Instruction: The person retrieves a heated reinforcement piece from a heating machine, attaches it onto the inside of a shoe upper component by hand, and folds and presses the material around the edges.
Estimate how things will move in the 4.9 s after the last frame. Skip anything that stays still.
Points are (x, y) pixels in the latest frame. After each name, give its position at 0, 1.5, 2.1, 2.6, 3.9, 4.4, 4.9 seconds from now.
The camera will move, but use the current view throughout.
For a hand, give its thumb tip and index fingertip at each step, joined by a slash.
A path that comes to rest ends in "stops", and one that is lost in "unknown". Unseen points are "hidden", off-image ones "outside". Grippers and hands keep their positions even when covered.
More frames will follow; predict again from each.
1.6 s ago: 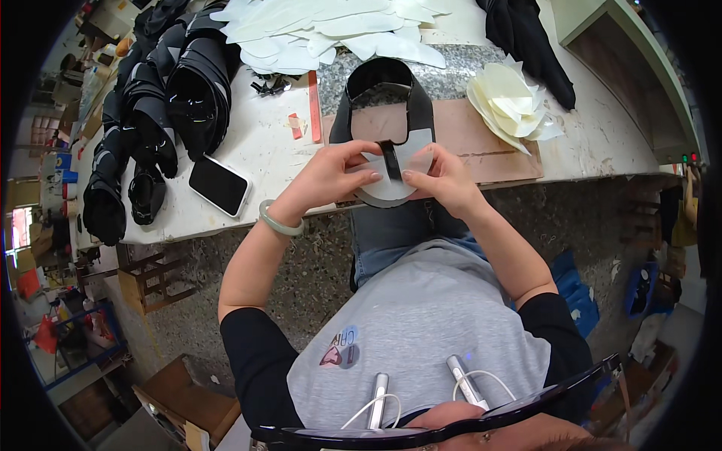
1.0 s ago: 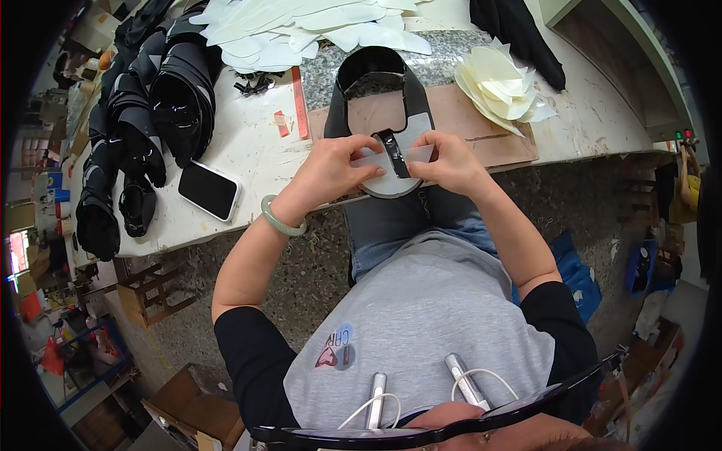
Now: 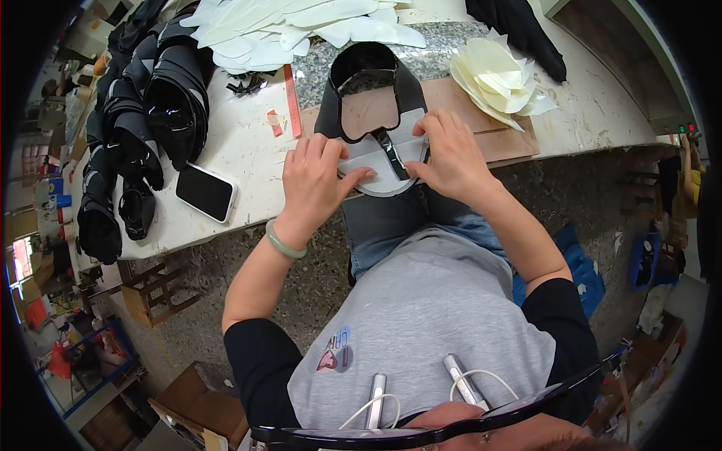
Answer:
black shoe upper with strap: (375, 115) (371, 14) (375, 73) (366, 75) (340, 60) (388, 74) (369, 120)
long off-white heel reinforcement piece: hidden hidden hidden hidden hidden (609, 64) (519, 150)
translucent toe reinforcement piece: (385, 170) hidden hidden hidden hidden (345, 62) (319, 128)
left hand: (361, 174)/(343, 159) (351, 17)/outside (435, 107)/(378, 77) (417, 103)/(372, 76) (383, 82)/(338, 54) (450, 127)/(425, 85) (515, 154)/(504, 126)
right hand: (414, 163)/(423, 138) (570, 53)/(566, 47) (606, 81)/(608, 71) (610, 79)/(609, 72) (553, 13)/(559, 11) (616, 76)/(612, 70) (524, 149)/(527, 122)

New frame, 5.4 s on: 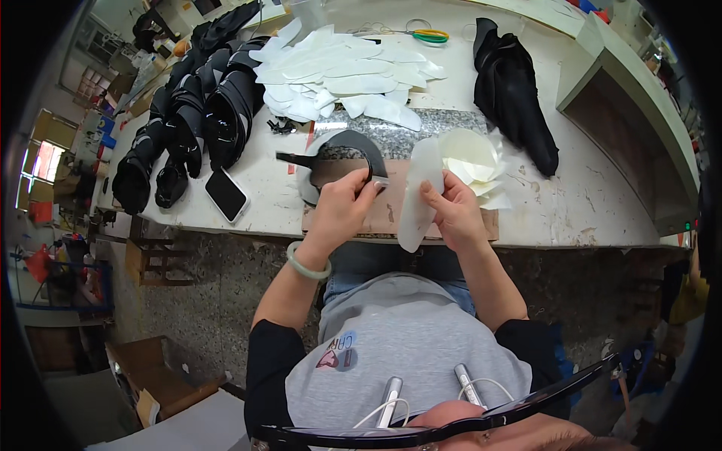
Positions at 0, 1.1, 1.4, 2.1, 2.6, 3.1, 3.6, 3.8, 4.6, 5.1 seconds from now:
black shoe upper with strap: (343, 163) (332, 155) (330, 157) (333, 179) (331, 175) (347, 136) (348, 123) (360, 118) (336, 150) (335, 166)
long off-white heel reinforcement piece: (421, 194) (387, 177) (383, 184) (371, 231) (356, 222) (372, 154) (348, 132) (339, 137) (334, 165) (339, 197)
translucent toe reinforcement piece: (316, 156) (304, 160) (301, 162) (314, 154) hidden hidden hidden hidden hidden hidden
left hand: (377, 193)/(374, 186) (359, 199)/(370, 178) (364, 199)/(370, 190) (358, 249)/(363, 224) (341, 222)/(345, 228) (338, 135)/(351, 146) (308, 123)/(334, 124) (308, 139)/(333, 130) (341, 182)/(331, 163) (332, 178)/(338, 174)
right hand: (424, 184)/(418, 173) (386, 178)/(386, 166) (380, 184)/(381, 170) (366, 200)/(370, 188) (353, 191)/(355, 157) (386, 171)/(392, 169) (371, 158)/(390, 121) (362, 179)/(370, 164) (372, 217)/(356, 193) (357, 214)/(361, 220)

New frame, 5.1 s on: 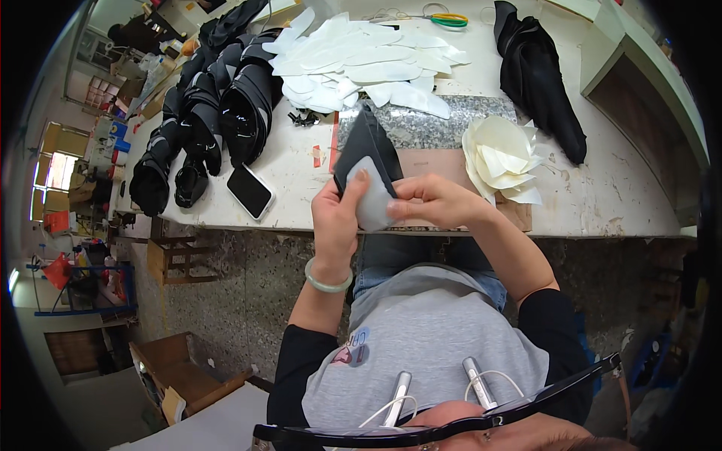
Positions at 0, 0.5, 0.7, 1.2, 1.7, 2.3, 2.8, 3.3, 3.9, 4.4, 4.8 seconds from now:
black shoe upper with strap: (367, 163) (371, 165) (366, 167) (361, 162) (367, 155) (389, 172) (427, 106) (522, 159) (432, 127) (386, 116) (312, 115)
long off-white heel reinforcement piece: (371, 195) (379, 192) (378, 191) (362, 171) (371, 162) (386, 170) hidden hidden hidden hidden hidden
left hand: (363, 176)/(369, 170) (355, 167)/(368, 168) (364, 179)/(370, 177) (372, 184)/(368, 179) (370, 172)/(369, 167) (317, 197)/(318, 169) (393, 173)/(386, 144) (488, 81)/(494, 80) (384, 150)/(367, 139) (370, 133)/(356, 134) (301, 136)/(295, 135)
right hand: (391, 212)/(395, 217) (394, 220)/(396, 214) (394, 219)/(394, 210) (383, 183)/(387, 169) (388, 154)/(387, 144) (392, 162)/(390, 151) (475, 85)/(474, 40) (593, 173)/(621, 145) (689, 216)/(683, 221) (687, 227)/(688, 229) (684, 215)/(685, 217)

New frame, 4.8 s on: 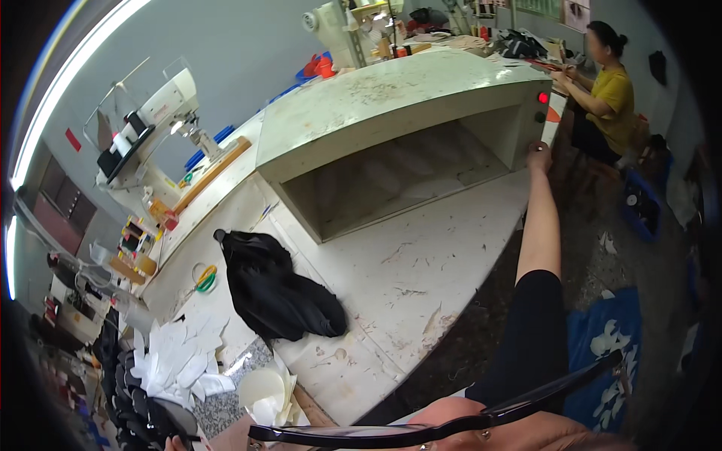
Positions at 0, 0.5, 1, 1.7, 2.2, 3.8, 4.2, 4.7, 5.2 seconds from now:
black shoe upper with strap: (176, 419) (207, 420) (216, 424) (216, 424) (218, 423) outside outside outside (205, 436)
stack of cream-colored sheets: (269, 397) (269, 397) (269, 397) (269, 397) (269, 397) (269, 397) (269, 397) (269, 397) (300, 382)
left hand: (179, 436)/(177, 435) (231, 441)/(223, 438) (227, 436)/(222, 435) (231, 440)/(225, 439) (236, 441)/(229, 440) outside outside outside outside/(240, 444)
right hand: (530, 145)/(532, 144) (533, 144)/(537, 144) (534, 144)/(536, 144) (534, 144)/(534, 147) (536, 143)/(536, 149) outside/(206, 439) outside (274, 385)/(285, 355) (325, 372)/(339, 336)

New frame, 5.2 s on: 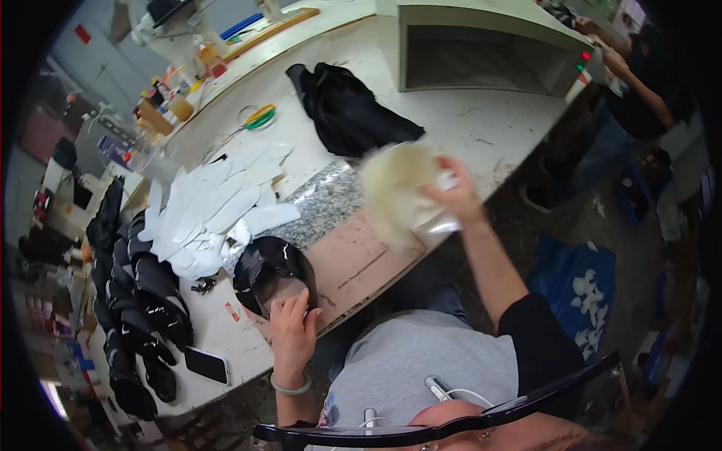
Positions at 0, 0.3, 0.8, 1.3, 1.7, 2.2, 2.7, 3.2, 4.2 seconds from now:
black shoe upper with strap: (274, 276) (276, 275) (312, 236) (319, 261) (289, 276) stops
translucent toe reinforcement piece: hidden hidden (351, 222) (352, 243) (330, 265) stops
stack of cream-colored sheets: (404, 194) (473, 150) stops
black fabric lining piece: hidden hidden hidden hidden hidden (381, 129) (432, 97) (368, 216) (383, 251)
left hand: (317, 310)/(305, 293) (313, 312)/(304, 298) (245, 281)/(248, 270) (258, 292)/(264, 278) (236, 298)/(236, 288) (225, 311)/(221, 300) (315, 258)/(317, 241) (333, 205)/(339, 196) (387, 295)/(389, 285)
right hand: (423, 189)/(437, 158) (487, 145)/(499, 126) (386, 111)/(386, 107) (379, 109)/(375, 112) (386, 120)/(391, 105) (387, 122)/(385, 112) (413, 81)/(406, 78) (387, 200)/(376, 196) (402, 293)/(396, 279)

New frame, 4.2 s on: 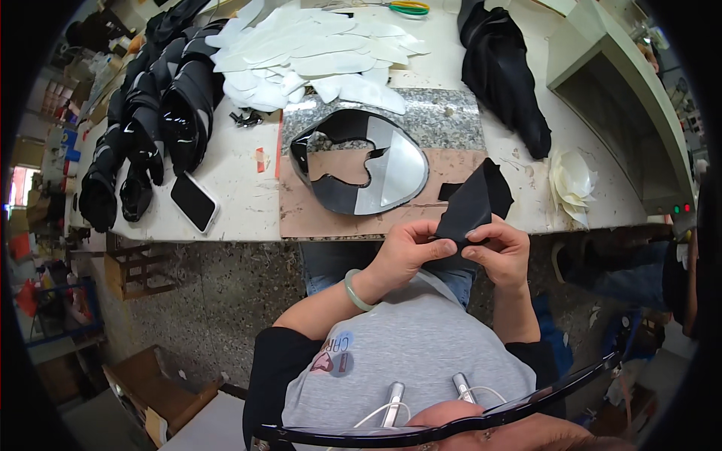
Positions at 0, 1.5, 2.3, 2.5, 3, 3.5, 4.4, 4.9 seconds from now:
black shoe upper with strap: (359, 161) (357, 167) (410, 118) (432, 121) (442, 121) (455, 139) (467, 150) (475, 149)
black fabric lining piece: (474, 203) (492, 124) (419, 135) (440, 150) (447, 154) (457, 161) (478, 170) (480, 181)
left hand: (448, 246)/(452, 238) (282, 146)/(303, 142) (393, 156)/(402, 149) (402, 160)/(401, 135) (428, 160)/(417, 132) (425, 164)/(427, 154) (447, 199)/(459, 193) (453, 187)/(459, 183)
right hand: (462, 255)/(469, 238) (473, 135)/(476, 121) (426, 172)/(418, 149) (456, 163)/(441, 135) (488, 163)/(458, 131) (476, 182)/(480, 152) (481, 205)/(485, 164) (494, 210)/(495, 164)

